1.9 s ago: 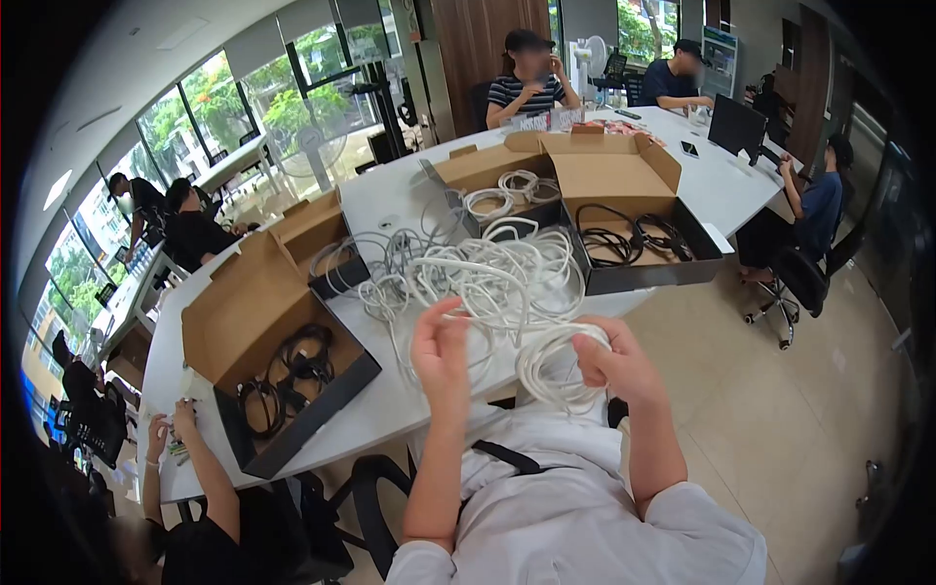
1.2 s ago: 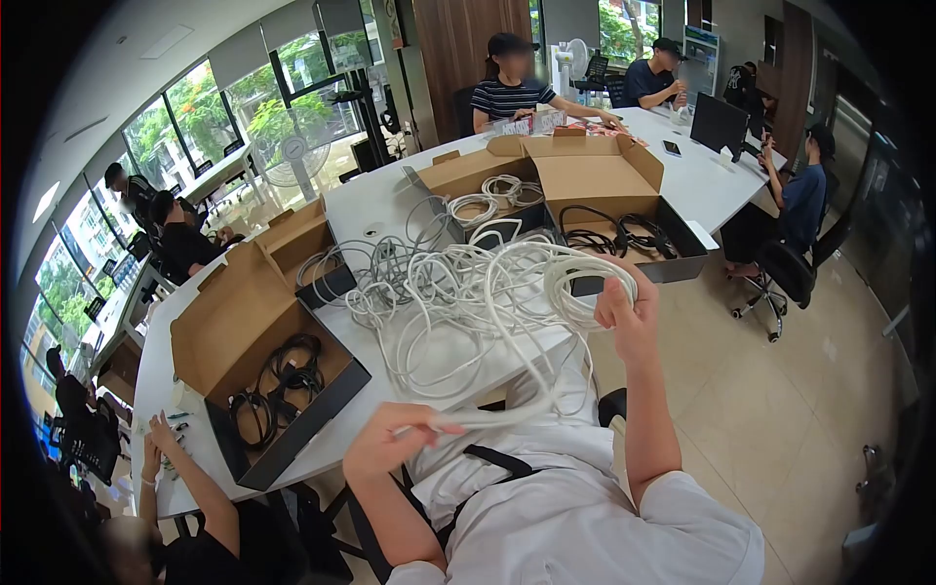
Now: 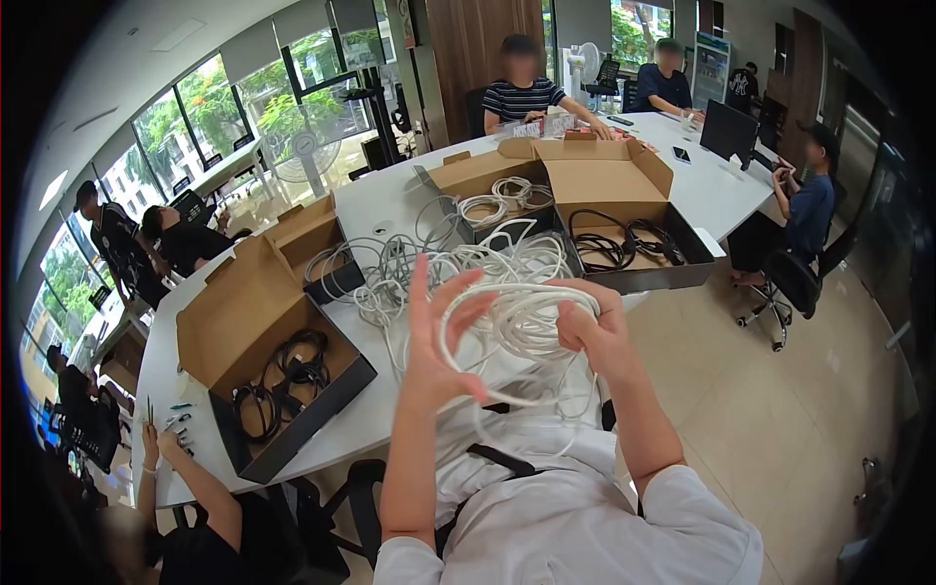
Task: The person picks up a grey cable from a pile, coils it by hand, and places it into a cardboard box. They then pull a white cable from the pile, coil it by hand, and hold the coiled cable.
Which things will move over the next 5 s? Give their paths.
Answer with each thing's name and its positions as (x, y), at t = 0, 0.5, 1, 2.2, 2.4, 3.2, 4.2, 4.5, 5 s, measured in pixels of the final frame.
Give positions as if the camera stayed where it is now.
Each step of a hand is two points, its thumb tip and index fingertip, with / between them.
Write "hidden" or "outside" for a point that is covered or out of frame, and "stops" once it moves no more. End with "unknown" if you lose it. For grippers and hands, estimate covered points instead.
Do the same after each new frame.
long white cable: (526, 325) (521, 323) (493, 302) (370, 323) (391, 329) (458, 354) (466, 359) (481, 357) (491, 340)
left hand: (488, 401)/(433, 258) (528, 357)/(513, 295) (452, 304)/(482, 318) (305, 322)/(338, 346) (331, 325)/(361, 354) (402, 328)/(418, 363) (428, 353)/(450, 383) (452, 347)/(472, 362) (493, 419)/(458, 364)
right hand: (562, 307)/(541, 291) (533, 321)/(520, 304) (516, 285)/(505, 277) (471, 384)/(464, 372) (477, 355)/(457, 337) (494, 335)/(494, 289) (479, 345)/(485, 296) (491, 344)/(483, 334) (507, 319)/(497, 312)

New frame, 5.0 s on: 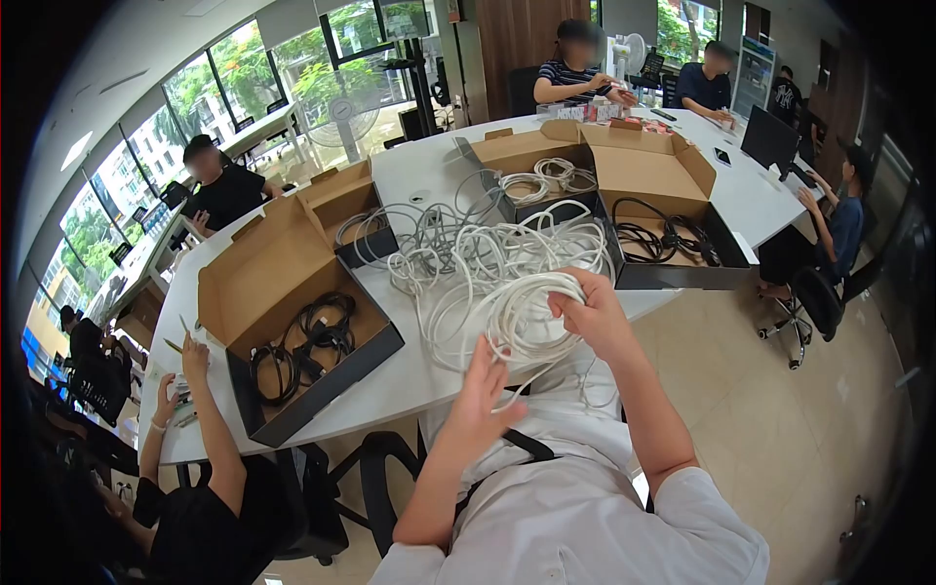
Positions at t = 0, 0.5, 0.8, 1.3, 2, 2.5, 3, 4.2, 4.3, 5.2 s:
long white cable: (534, 319) (525, 325) (501, 319) (409, 308) (543, 364) (601, 375) (601, 338) (363, 69) (247, 57) (166, 255)
left hand: (529, 400)/(496, 341) (519, 348)/(516, 329) (458, 315)/(476, 343) (327, 320)/(372, 351) (531, 349)/(532, 364) (610, 342)/(594, 301) (592, 329)/(578, 318) (296, 70)/(311, 98) (196, 86)/(210, 91) (140, 277)/(158, 313)
right hand: (551, 299)/(542, 291) (540, 317)/(526, 301) (514, 303)/(509, 284) (520, 380)/(491, 386) (548, 373)/(540, 337) (619, 386)/(606, 365) (624, 350)/(618, 323) (544, 270)/(536, 230) (555, 265)/(545, 225) (527, 217)/(530, 211)

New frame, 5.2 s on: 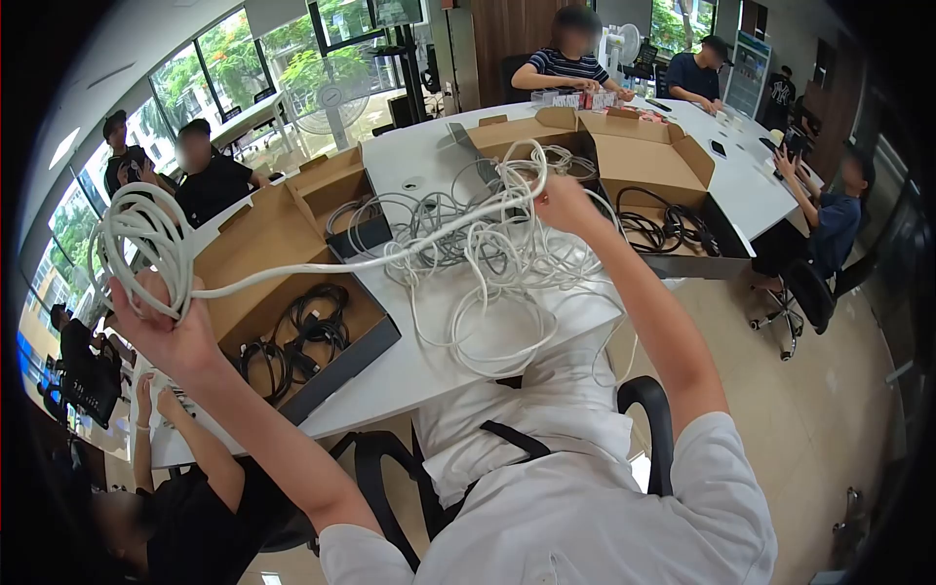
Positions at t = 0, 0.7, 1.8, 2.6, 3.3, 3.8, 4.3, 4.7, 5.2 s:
long white cable: (146, 249) (218, 236) (379, 258) (411, 304) (451, 294) (446, 309) (444, 326) (537, 346) (566, 347)
left hand: (119, 274)/(139, 313) (180, 250)/(197, 281) (326, 252)/(342, 285) (368, 307)/(386, 337) (410, 290)/(424, 327) (397, 306)/(416, 341) (395, 324)/(414, 356) (489, 330)/(494, 364) (555, 342)/(557, 331)
right hand: (531, 204)/(534, 198) (524, 55)/(540, 67) (561, 117)/(569, 116) (565, 355)/(562, 359) (578, 379)/(604, 355) (563, 390)/(549, 377) (601, 377)/(581, 368) (621, 335)/(578, 309) (584, 359)/(575, 339)

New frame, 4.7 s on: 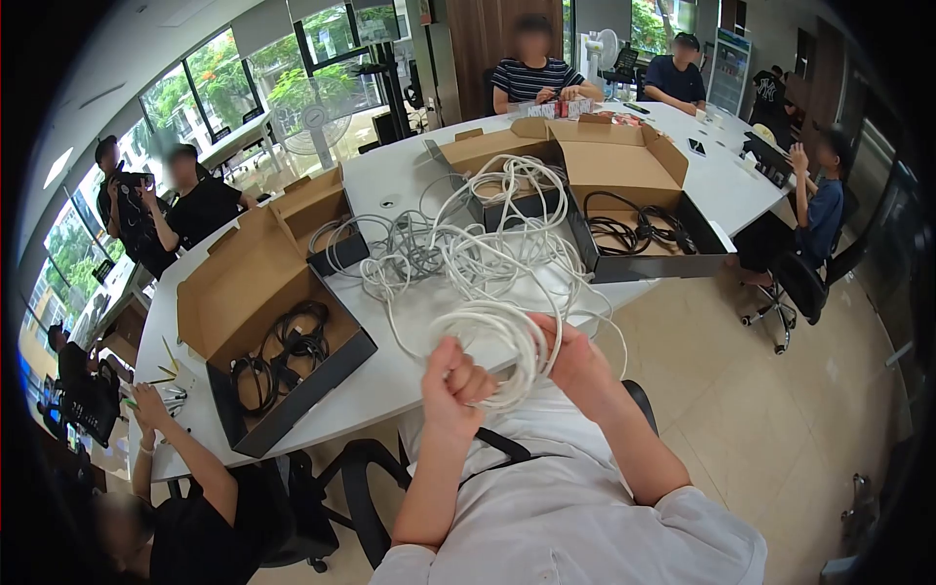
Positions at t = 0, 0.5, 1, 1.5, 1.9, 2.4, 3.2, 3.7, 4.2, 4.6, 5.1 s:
long white cable: (490, 351) (523, 352) (513, 374) (494, 371) (484, 333) (492, 325) (496, 333) (471, 341) (369, 322) (348, 357) (289, 367)
left hand: (443, 337)/(449, 370) (513, 347)/(515, 337) (496, 344)/(425, 344) (493, 354)/(481, 340) (475, 331)/(447, 314) (487, 328)/(471, 306) (485, 341)/(443, 328) (440, 366)/(438, 342) (337, 322)/(341, 329) (309, 359)/(313, 365) (262, 371)/(267, 377)
right hand: (571, 337)/(532, 315) (541, 363)/(531, 344) (545, 383)/(529, 358) (524, 374)/(510, 351) (505, 332)/(498, 328) (516, 322)/(507, 301) (527, 321)/(511, 304) (490, 347)/(477, 320) (506, 278)/(504, 259) (471, 255)/(470, 238) (557, 199)/(567, 197)

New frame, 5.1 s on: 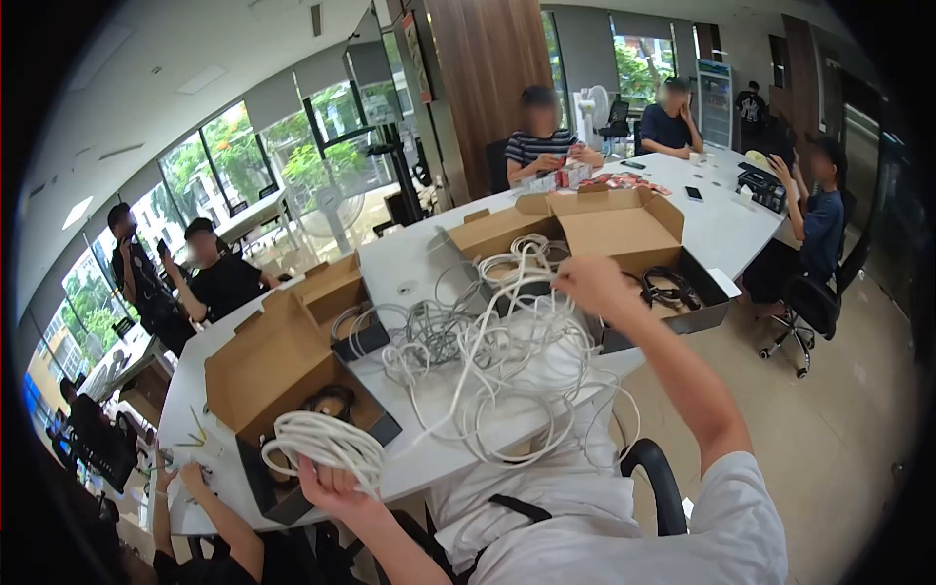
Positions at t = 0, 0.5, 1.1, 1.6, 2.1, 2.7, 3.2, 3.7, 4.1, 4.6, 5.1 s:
long white cable: (325, 449) (284, 453) (227, 478) (266, 449) (320, 429) (450, 424) (470, 422) (476, 430) (479, 430) (484, 429) (496, 419)
left hand: (299, 451)/(305, 457) (263, 464)/(267, 462) (222, 496)/(210, 484) (250, 463)/(248, 445) (297, 434)/(300, 434) (440, 427)/(439, 428) (465, 424)/(442, 391) (472, 415)/(447, 400) (480, 412)/(443, 405) (484, 405)/(446, 396) (481, 448)/(475, 406)
right hand: (557, 285)/(566, 281) (622, 184)/(618, 197) (664, 219)/(662, 226) (578, 224)/(582, 203) (441, 447)/(431, 435) (453, 421)/(453, 375) (481, 432)/(473, 393) (497, 446)/(493, 427) (504, 443)/(499, 422) (503, 441)/(498, 416) (512, 421)/(508, 401)

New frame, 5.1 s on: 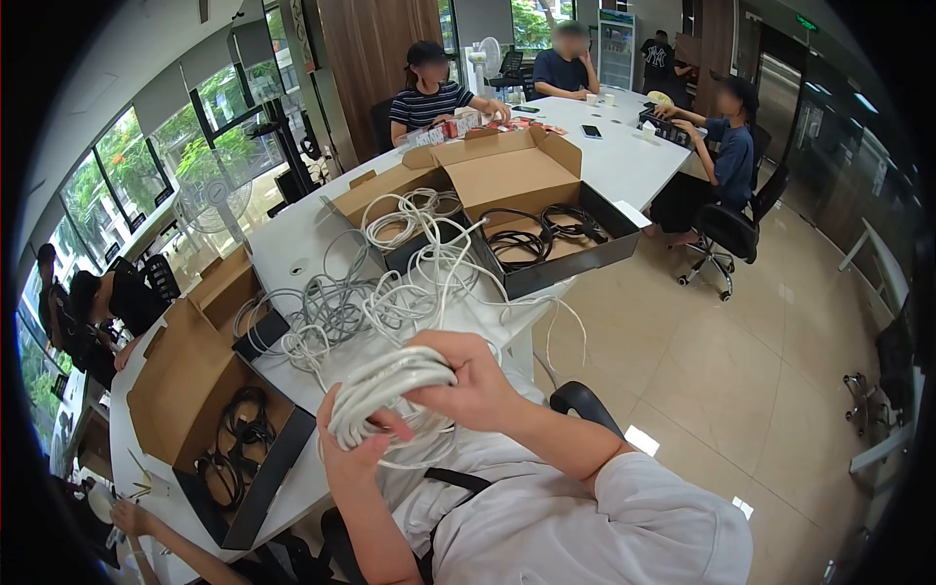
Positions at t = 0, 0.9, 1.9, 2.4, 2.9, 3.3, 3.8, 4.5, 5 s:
long white cable: (389, 398) (300, 345) (369, 383) (411, 380) (428, 376) (435, 382) (438, 393) (442, 398) (445, 382)
left hand: (381, 435)/(368, 386) (272, 362)/(286, 356) (341, 368)/(348, 402) (383, 375)/(383, 383) (409, 375)/(405, 371) (409, 368)/(398, 369) (412, 377)/(388, 383) (435, 419)/(422, 397) (439, 413)/(435, 396)
right hand: (405, 398)/(395, 376) (406, 439)/(413, 379) (438, 370)/(404, 336) (443, 339)/(420, 310) (431, 375)/(429, 321) (453, 384)/(436, 357) (458, 394)/(443, 368) (454, 391)/(447, 363) (460, 370)/(455, 341)

